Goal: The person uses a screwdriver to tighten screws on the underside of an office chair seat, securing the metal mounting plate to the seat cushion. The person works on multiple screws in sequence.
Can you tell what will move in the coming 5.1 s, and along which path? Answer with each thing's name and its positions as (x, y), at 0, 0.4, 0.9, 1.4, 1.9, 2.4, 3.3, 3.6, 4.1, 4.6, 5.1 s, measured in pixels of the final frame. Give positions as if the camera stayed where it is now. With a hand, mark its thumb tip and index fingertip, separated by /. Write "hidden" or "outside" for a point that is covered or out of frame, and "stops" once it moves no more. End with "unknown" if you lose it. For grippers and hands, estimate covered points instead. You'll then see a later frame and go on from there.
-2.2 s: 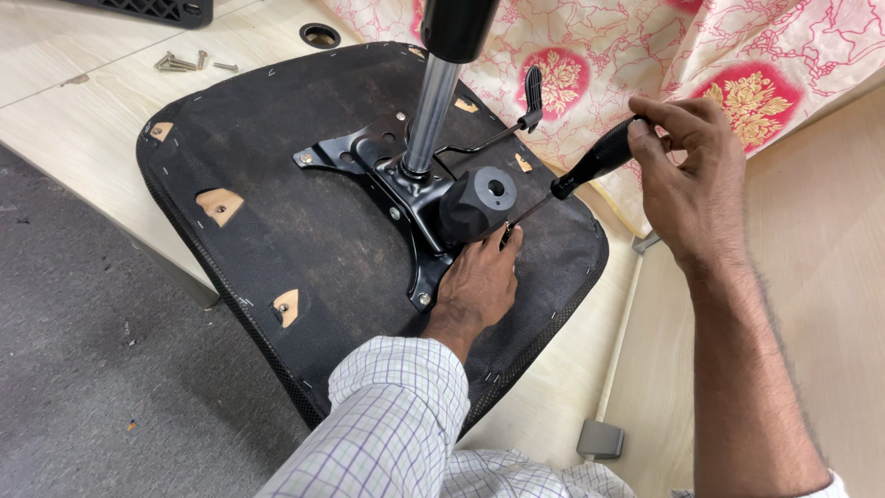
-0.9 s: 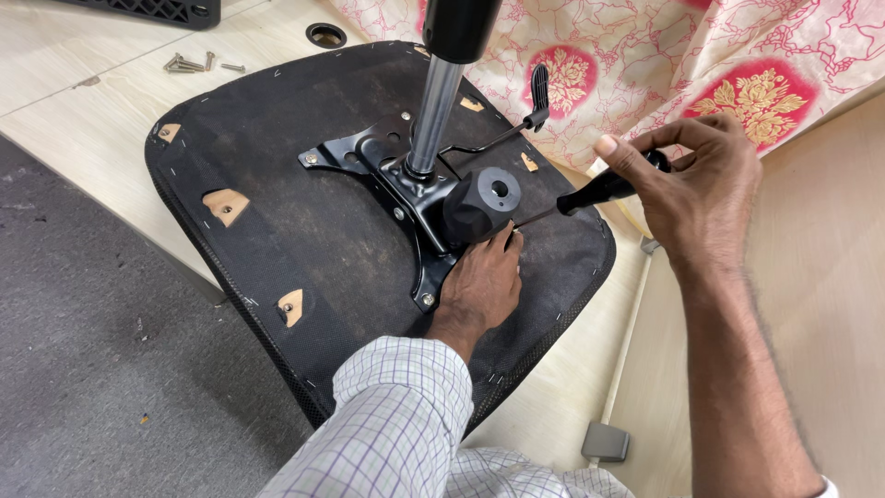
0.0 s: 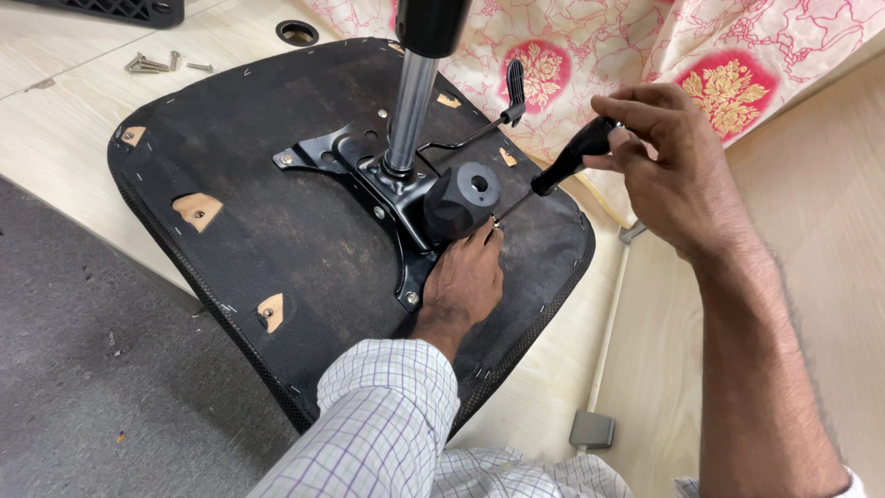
right hand: (617, 134)/(591, 104) (581, 136)/(586, 104) (593, 140)/(599, 106) (568, 126)/(590, 99) (592, 110)/(609, 68) (570, 113)/(608, 93) (585, 111)/(595, 90) (587, 106)/(592, 73) (585, 106)/(596, 68) (570, 109)/(595, 84) (587, 112)/(591, 84)

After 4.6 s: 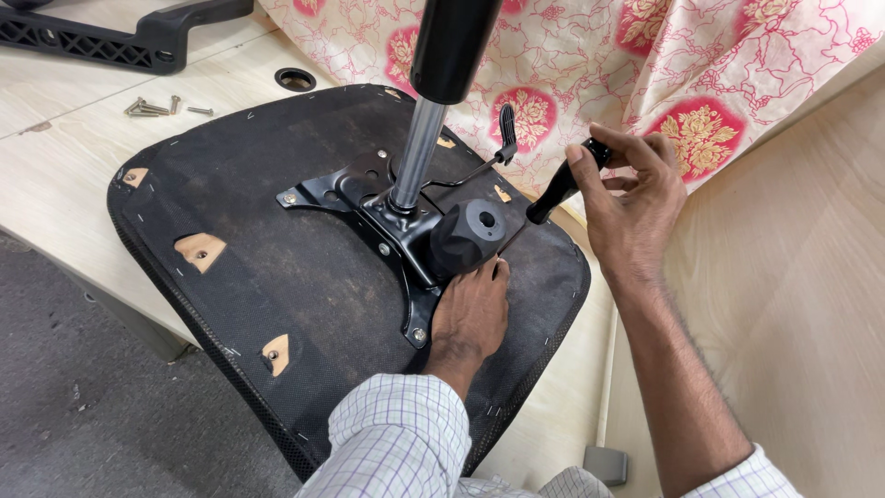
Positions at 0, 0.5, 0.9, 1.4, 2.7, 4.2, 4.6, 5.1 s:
right hand: (571, 150)/(592, 127) (588, 152)/(589, 128) (571, 157)/(584, 134) (582, 158)/(588, 140) stops

